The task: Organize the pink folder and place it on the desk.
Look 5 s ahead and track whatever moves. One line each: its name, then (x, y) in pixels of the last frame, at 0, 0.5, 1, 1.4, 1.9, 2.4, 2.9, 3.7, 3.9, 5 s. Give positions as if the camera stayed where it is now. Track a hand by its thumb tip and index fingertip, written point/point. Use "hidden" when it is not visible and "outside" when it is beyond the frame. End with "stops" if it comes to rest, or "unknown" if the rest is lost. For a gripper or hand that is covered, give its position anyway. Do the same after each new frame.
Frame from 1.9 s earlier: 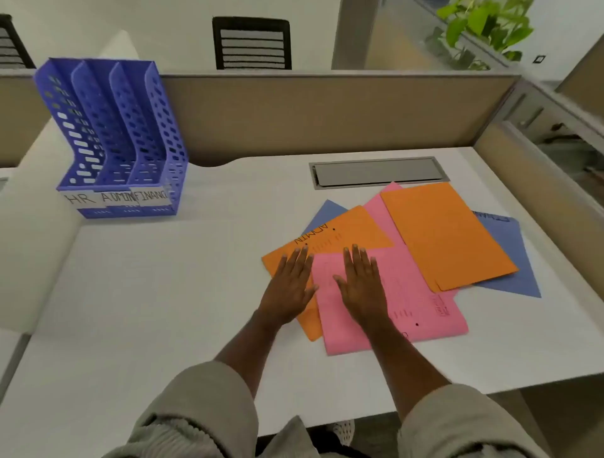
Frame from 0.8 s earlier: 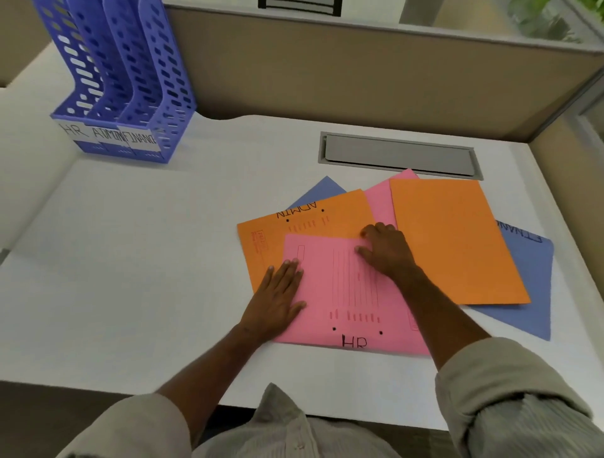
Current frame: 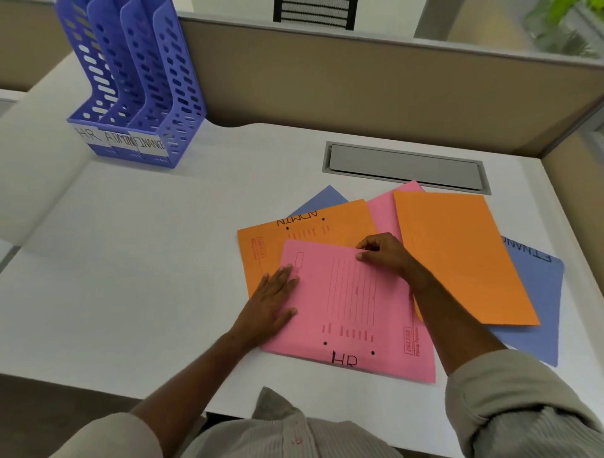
pink HR folder: (347, 307) (316, 296) (263, 251) (207, 239) (139, 240) (97, 221) (85, 222) stops
left hand: (296, 307)/(294, 274) (215, 277)/(207, 264) (209, 263)/(212, 254) (167, 245)/(164, 228) (100, 235)/(106, 220) (51, 206)/(61, 192) (78, 225)/(73, 202) (79, 223)/(76, 201) (87, 224)/(82, 200) (207, 249)/(205, 223)
right hand: (359, 256)/(357, 255) (346, 250)/(345, 247) (321, 234)/(323, 230) (275, 237)/(270, 229) (199, 248)/(199, 241) (147, 236)/(146, 231) (136, 231)/(134, 229) (150, 242)/(165, 218) (157, 242)/(172, 215) (254, 256)/(274, 231)

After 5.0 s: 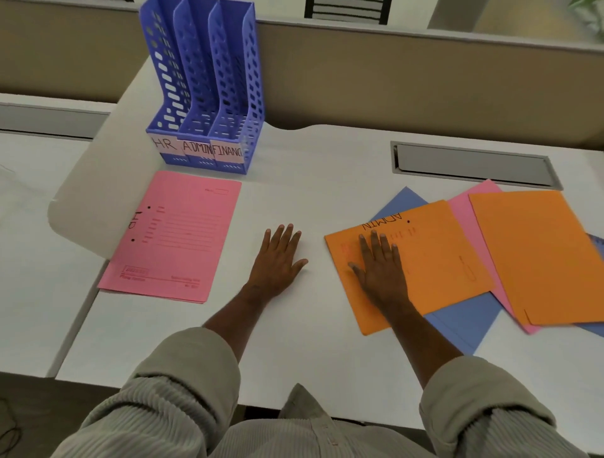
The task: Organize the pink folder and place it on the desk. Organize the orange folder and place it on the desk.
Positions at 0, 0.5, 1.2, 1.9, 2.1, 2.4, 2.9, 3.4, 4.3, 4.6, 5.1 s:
orange ADMIN folder: (410, 264) (410, 264) (410, 264) (405, 264) (391, 258) (362, 240) (313, 223) (282, 240) stops
left hand: (304, 257)/(297, 231) (367, 261)/(356, 231) (379, 241)/(369, 222) (368, 227)/(367, 222) (352, 229)/(351, 224) (316, 222)/(317, 218) (259, 221)/(258, 215) (240, 235)/(228, 238) (237, 239)/(226, 221) (258, 235)/(247, 207) (303, 240)/(291, 209)
right hand: (353, 263)/(366, 237) (411, 265)/(420, 242) (424, 274)/(431, 249) (422, 273)/(432, 250) (420, 265)/(441, 248) (399, 252)/(429, 235) (357, 239)/(365, 227) (326, 243)/(332, 230) (318, 244)/(330, 229) (315, 247)/(332, 221) (345, 251)/(359, 223)

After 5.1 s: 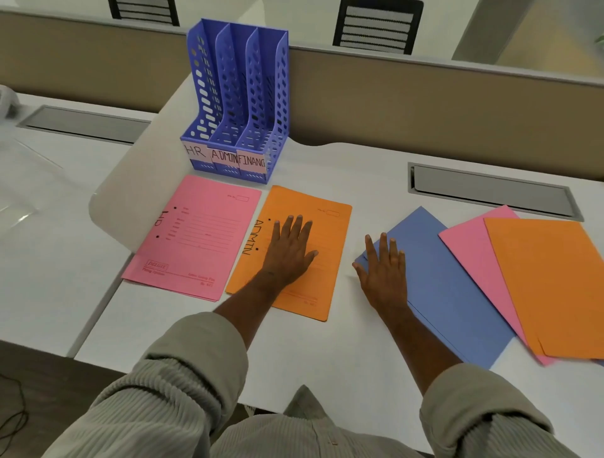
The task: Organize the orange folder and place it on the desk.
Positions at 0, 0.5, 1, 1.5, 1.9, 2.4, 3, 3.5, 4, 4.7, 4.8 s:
orange ADMIN folder: (554, 286) (554, 286) (554, 286) (554, 286) (554, 286) (536, 285) (547, 288) (537, 255) (509, 226) (404, 223) (392, 225)
left hand: (316, 249)/(307, 219) (356, 257)/(348, 227) (411, 268)/(405, 235) (484, 294)/(481, 260) (520, 319)/(523, 286) (518, 320)/(519, 290) (533, 311)/(524, 287) outside/(601, 253) (483, 237)/(501, 231) (369, 233)/(373, 224) (353, 233)/(358, 225)
right hand: (357, 263)/(372, 237) (395, 269)/(411, 244) (446, 282)/(466, 258) (517, 309)/(541, 288) (571, 322)/(598, 307) outside outside outside (508, 266)/(504, 246) (449, 251)/(446, 250) (442, 252)/(437, 247)

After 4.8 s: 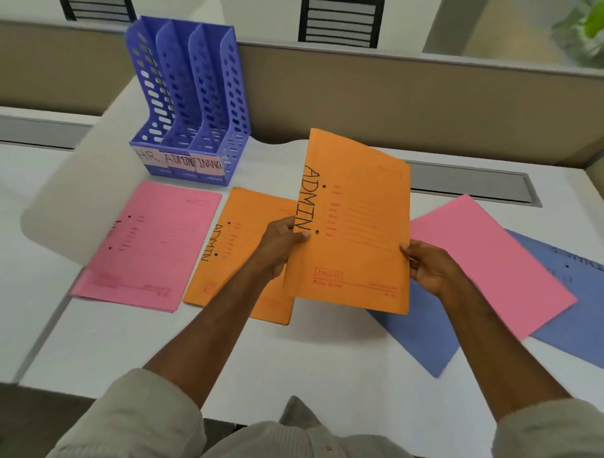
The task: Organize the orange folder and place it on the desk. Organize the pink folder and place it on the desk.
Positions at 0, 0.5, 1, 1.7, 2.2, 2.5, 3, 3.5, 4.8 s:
orange ADMIN folder: (353, 223) (287, 228) (260, 248) stops
left hand: (308, 234)/(313, 226) (241, 237)/(241, 231) (216, 244)/(209, 247) (218, 247)/(202, 233) (220, 244)/(215, 201) (245, 238)/(231, 206) (308, 260)/(298, 230) (351, 272)/(340, 240) (472, 296)/(460, 260)
right hand: (401, 247)/(397, 242) (336, 243)/(333, 239) (305, 262)/(306, 256) (298, 263)/(307, 257) (293, 256)/(313, 241) (308, 254)/(330, 235) (357, 265)/(375, 239) (381, 271)/(401, 246) (506, 275)/(522, 255)

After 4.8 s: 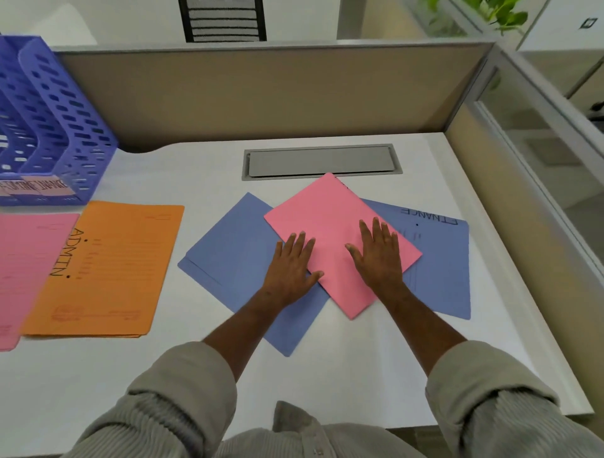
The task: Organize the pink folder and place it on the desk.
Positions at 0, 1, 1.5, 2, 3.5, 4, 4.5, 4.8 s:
pink HR folder: (342, 242) (338, 242) (320, 246) (317, 220) (270, 251) (211, 267) (148, 284) (134, 279)
left hand: (321, 270)/(310, 237) (360, 237)/(339, 229) (332, 209)/(335, 217) (310, 215)/(312, 209) (217, 261)/(218, 267) (152, 285)/(153, 289) (83, 301)/(85, 304) (72, 291)/(71, 294)
right hand: (349, 243)/(366, 222) (374, 227)/(378, 224) (345, 211)/(336, 216) (336, 241)/(330, 246) (315, 247)/(312, 245) (258, 261)/(256, 256) (201, 277)/(200, 272) (189, 274)/(188, 269)

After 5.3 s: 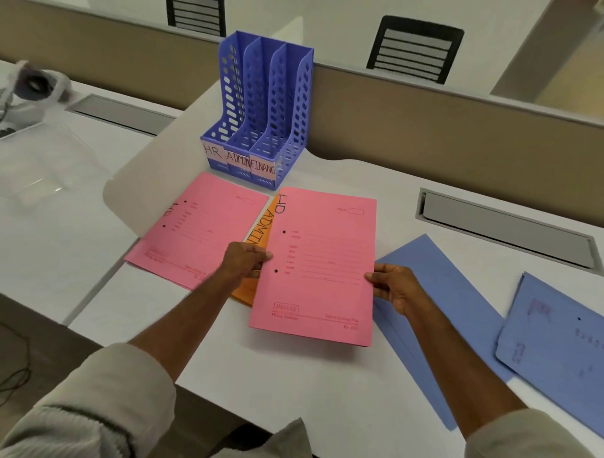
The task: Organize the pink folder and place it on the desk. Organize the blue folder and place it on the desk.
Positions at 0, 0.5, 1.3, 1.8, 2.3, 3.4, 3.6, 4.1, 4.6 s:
pink HR folder: (317, 264) (281, 253) (218, 228) (203, 228) stops
left hand: (270, 255)/(266, 258) (237, 239)/(233, 241) (183, 217)/(184, 209) (187, 232)/(183, 209) (193, 230)/(191, 205) (283, 250)/(283, 221) (303, 260)/(305, 229) (362, 285)/(363, 256) (402, 310)/(398, 278)
right hand: (366, 277)/(364, 270) (324, 266)/(326, 259) (247, 241)/(251, 235) (236, 240)/(236, 238) (255, 235)/(268, 221) (324, 262)/(353, 245) (349, 274)/(377, 258) (413, 300)/(440, 284) (458, 303)/(477, 288)

